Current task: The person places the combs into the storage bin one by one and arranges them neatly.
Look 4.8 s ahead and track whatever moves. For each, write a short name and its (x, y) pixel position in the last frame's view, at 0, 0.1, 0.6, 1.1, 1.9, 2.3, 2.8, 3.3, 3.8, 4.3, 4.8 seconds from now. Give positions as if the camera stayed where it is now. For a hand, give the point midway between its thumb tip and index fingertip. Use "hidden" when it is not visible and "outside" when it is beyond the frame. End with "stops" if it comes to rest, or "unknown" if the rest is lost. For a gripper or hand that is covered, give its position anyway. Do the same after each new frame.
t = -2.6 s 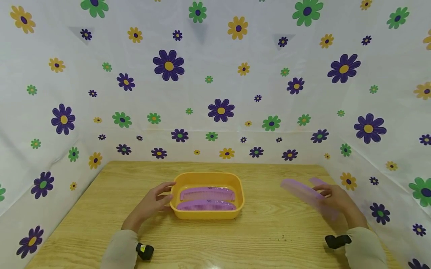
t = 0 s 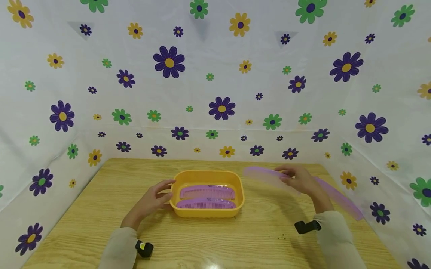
translucent purple comb: (273, 179) (272, 179) (266, 174) (258, 173) (246, 173) (242, 175) (235, 177) (227, 181) (219, 184) (213, 185) (209, 187)
right hand: (276, 173) (275, 173) (270, 169) (263, 168) (253, 168) (248, 169) (242, 172) (234, 177) (227, 179) (221, 180) (217, 181)

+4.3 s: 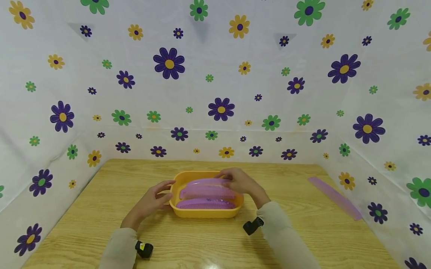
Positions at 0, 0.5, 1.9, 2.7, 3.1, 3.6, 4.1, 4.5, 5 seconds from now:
translucent purple comb: (213, 185) (209, 187) (207, 190) stops
right hand: (221, 180) (216, 181) (214, 182) (213, 182) (218, 178) (231, 175) (246, 174) (257, 173) (277, 173)

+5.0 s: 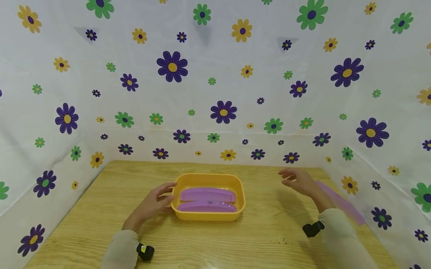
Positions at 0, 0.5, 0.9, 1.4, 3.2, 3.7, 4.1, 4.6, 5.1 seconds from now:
translucent purple comb: (340, 201) (340, 201) (340, 201) (338, 200) (333, 202) (332, 201) (328, 199) (325, 195) (318, 191)
right hand: (279, 176) (300, 180) (314, 185) (327, 190) (332, 196) (330, 192) (327, 189) (321, 186) (313, 182)

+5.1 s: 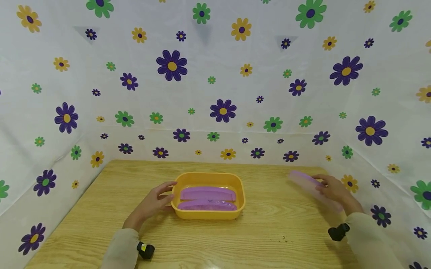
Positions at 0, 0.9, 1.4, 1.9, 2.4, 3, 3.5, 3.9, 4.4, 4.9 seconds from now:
translucent purple comb: (317, 189) (303, 183) (294, 181) (288, 179) (280, 177) (269, 176) (263, 177) (256, 178) (248, 181) (239, 182)
right hand: (313, 181) (298, 175) (289, 173) (283, 172) (276, 170) (266, 169) (260, 170) (255, 171) (246, 174) (238, 176)

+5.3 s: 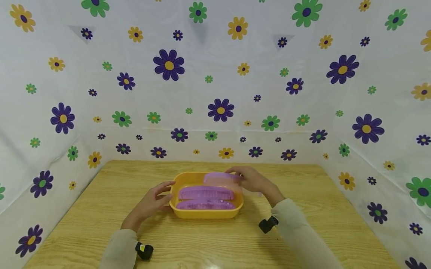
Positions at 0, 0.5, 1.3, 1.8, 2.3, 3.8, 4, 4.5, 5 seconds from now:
translucent purple comb: (232, 182) (222, 184) (211, 190) (207, 192) (206, 195) stops
right hand: (231, 176) (223, 178) (213, 182) (209, 184) (208, 188) (206, 194) (206, 195) stops

